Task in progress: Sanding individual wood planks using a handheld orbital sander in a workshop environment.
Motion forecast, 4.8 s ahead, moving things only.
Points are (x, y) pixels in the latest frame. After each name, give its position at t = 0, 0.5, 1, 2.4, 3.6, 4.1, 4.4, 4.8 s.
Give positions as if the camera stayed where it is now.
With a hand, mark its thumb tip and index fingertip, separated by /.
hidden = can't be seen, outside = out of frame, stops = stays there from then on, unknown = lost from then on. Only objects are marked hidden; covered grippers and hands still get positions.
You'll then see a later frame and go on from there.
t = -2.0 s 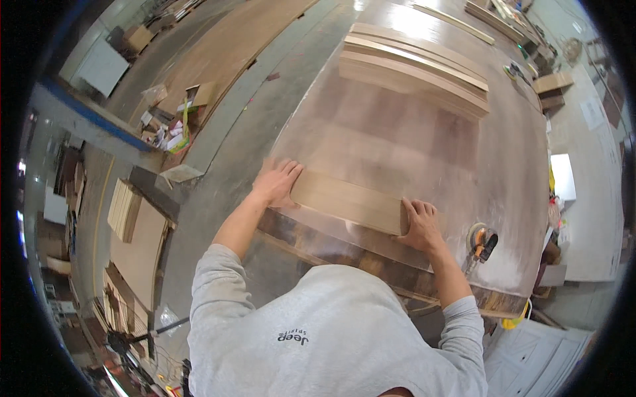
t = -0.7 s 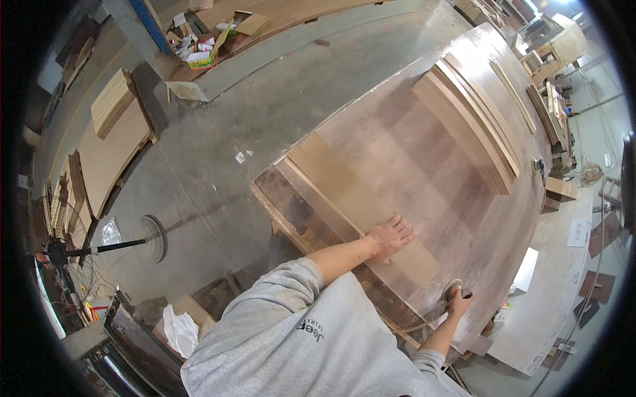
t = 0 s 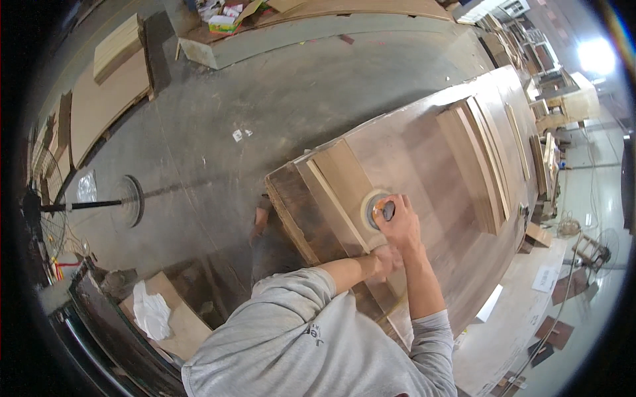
bundle of thin wooden planks: (360, 216) (361, 225) (356, 228) (360, 229) (359, 227) (357, 224) (372, 230) (360, 230)
orange and black orbital sander: (380, 210) (339, 173) (328, 166) (377, 178) (364, 162) (370, 200) (330, 155) (366, 167)
left hand: (380, 284)/(400, 264) (400, 266)/(401, 259) (399, 267)/(402, 258) (399, 274)/(405, 264) (399, 275)/(408, 263) (397, 273)/(410, 260) stops
right hand: (380, 209)/(387, 197) (338, 178)/(346, 166) (330, 174)/(337, 162) (372, 188)/(380, 181) (358, 176)/(368, 168) (359, 211)/(368, 202) (320, 175)/(329, 162) (354, 179)/(365, 169)

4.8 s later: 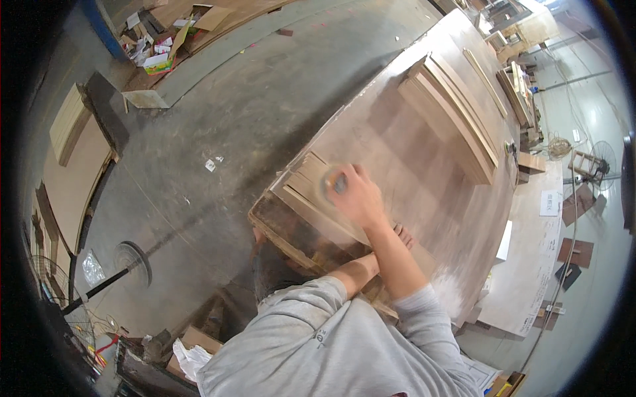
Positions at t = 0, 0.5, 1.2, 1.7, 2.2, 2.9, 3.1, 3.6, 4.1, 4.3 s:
bundle of thin wooden planks: (356, 222) (348, 221) (349, 213) (359, 221) (356, 216) (359, 222) (362, 223) (475, 195) (356, 211) (351, 223)
orange and black orbital sander: (336, 184) (356, 218) (365, 209) (318, 191) (282, 173) (434, 287) (428, 284) (441, 293) stops
left hand: (402, 250)/(412, 233) (400, 251)/(412, 233) (396, 252)/(410, 233) (395, 255)/(409, 232) (390, 260)/(407, 234) (375, 256)/(405, 234) (376, 253)/(405, 234) (463, 241)/(487, 183) (318, 197)/(318, 202) (310, 203)/(303, 190)
right hand: (331, 185)/(339, 171) (348, 219)/(355, 207) (361, 208)/(369, 198) (313, 192)/(319, 177) (286, 179)/(290, 161) (439, 283)/(447, 282) (435, 281)/(448, 278) (395, 242)/(433, 212) (359, 241)/(377, 205) (353, 244)/(365, 210)

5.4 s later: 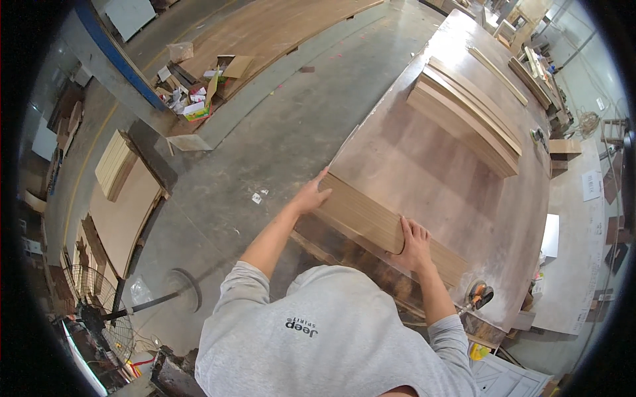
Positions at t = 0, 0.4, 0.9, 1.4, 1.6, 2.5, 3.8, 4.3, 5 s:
bundle of thin wooden planks: (383, 226) (387, 225) (387, 221) (386, 222) (390, 220) (388, 237) (396, 235) (393, 236) (388, 238)
orange and black orbital sander: (479, 295) (479, 295) (479, 295) (479, 295) (479, 295) (479, 295) (483, 281) (460, 274) (430, 247)
left hand: (332, 191)/(327, 167) (337, 194)/(328, 169) (349, 208)/(345, 174) (367, 236)/(389, 207) (367, 232)/(387, 202) (348, 233)/(375, 206) (379, 240)/(403, 212) (379, 246)/(402, 217) (379, 253)/(401, 221)
right hand: (390, 254)/(404, 216) (397, 251)/(408, 217) (400, 248)/(411, 213) (397, 249)/(411, 217) (429, 265)/(449, 242) (436, 262)/(457, 257) (475, 275)/(484, 277) (455, 270)/(464, 269) (428, 248)/(440, 244)

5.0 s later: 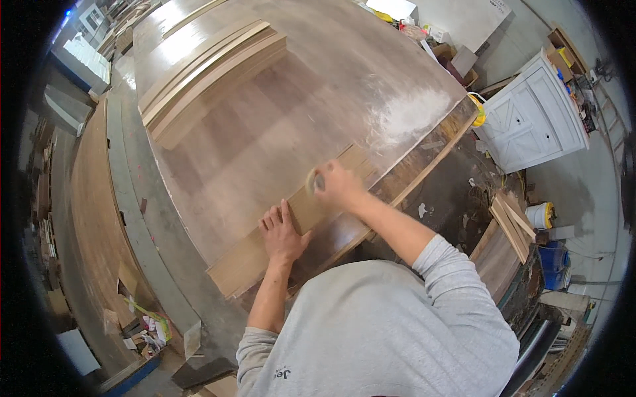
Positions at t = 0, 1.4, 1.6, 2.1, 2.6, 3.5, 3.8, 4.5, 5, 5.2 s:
orange and black orbital sander: (317, 183) (336, 180) (375, 161) (354, 156) (340, 159) (339, 164) (307, 200) (339, 161) (389, 121) (386, 118)
right hand: (321, 181)/(323, 163) (338, 181)/(343, 166) (367, 161)/(374, 149) (349, 158)/(354, 143) (337, 159)/(343, 144) (337, 159)/(343, 144) (317, 196)/(319, 179) (333, 165)/(333, 151) (383, 121)/(384, 109) (371, 137)/(366, 110)

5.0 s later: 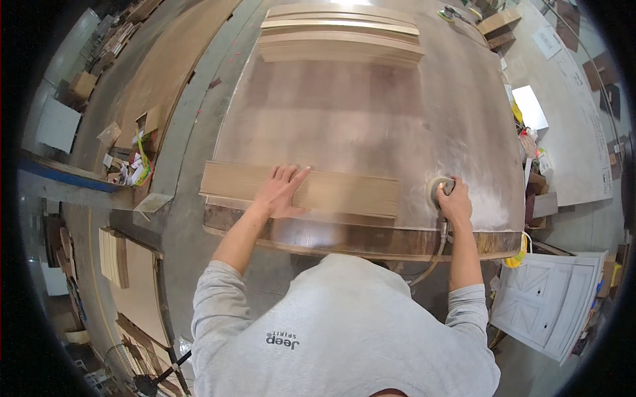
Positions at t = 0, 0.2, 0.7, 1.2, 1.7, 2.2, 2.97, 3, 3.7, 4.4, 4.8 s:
bundle of thin wooden planks: (301, 190) (302, 190) (287, 190) (296, 187) stops
orange and black orbital sander: (443, 191) (443, 185) (443, 185) (451, 175) (403, 172) (256, 173) (291, 167) (309, 169) (320, 181) (257, 188) (273, 181)
left hand: (304, 208)/(308, 166) (306, 207)/(310, 164) (272, 203)/(268, 158) (264, 202)/(262, 159) stops
right hand: (441, 187)/(451, 179) (420, 190)/(436, 166) (356, 215)/(358, 175) (453, 166)/(477, 158) (419, 165)/(431, 158) (288, 175)/(301, 162) (313, 171)/(333, 160) (329, 170)/(351, 161) (340, 175)/(360, 169) (289, 193)/(305, 184) (299, 185)/(315, 174)

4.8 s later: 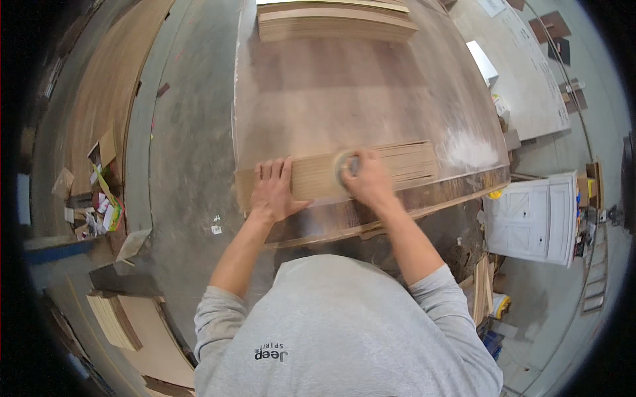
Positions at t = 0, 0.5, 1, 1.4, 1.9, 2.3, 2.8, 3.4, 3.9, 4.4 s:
orange and black orbital sander: (349, 168) (362, 156) (409, 150) (335, 161) (436, 142) (457, 150) (464, 137) (464, 137) (445, 131) (338, 172)
left hand: (307, 200)/(289, 158) (308, 201)/(291, 160) (305, 202)/(287, 160) (293, 203)/(279, 161) (289, 204)/(277, 162) (288, 204)/(272, 161) (289, 205)/(270, 160) (388, 181)/(373, 142) (391, 177)/(382, 139) (403, 175)/(388, 147)
right hand: (346, 167)/(356, 153) (358, 153)/(370, 139) (404, 142)/(414, 136) (321, 166)/(327, 148) (425, 138)/(432, 129) (444, 148)/(451, 138) (402, 181)/(396, 143) (418, 149)/(418, 122) (441, 116)/(449, 107) (337, 153)/(330, 139)

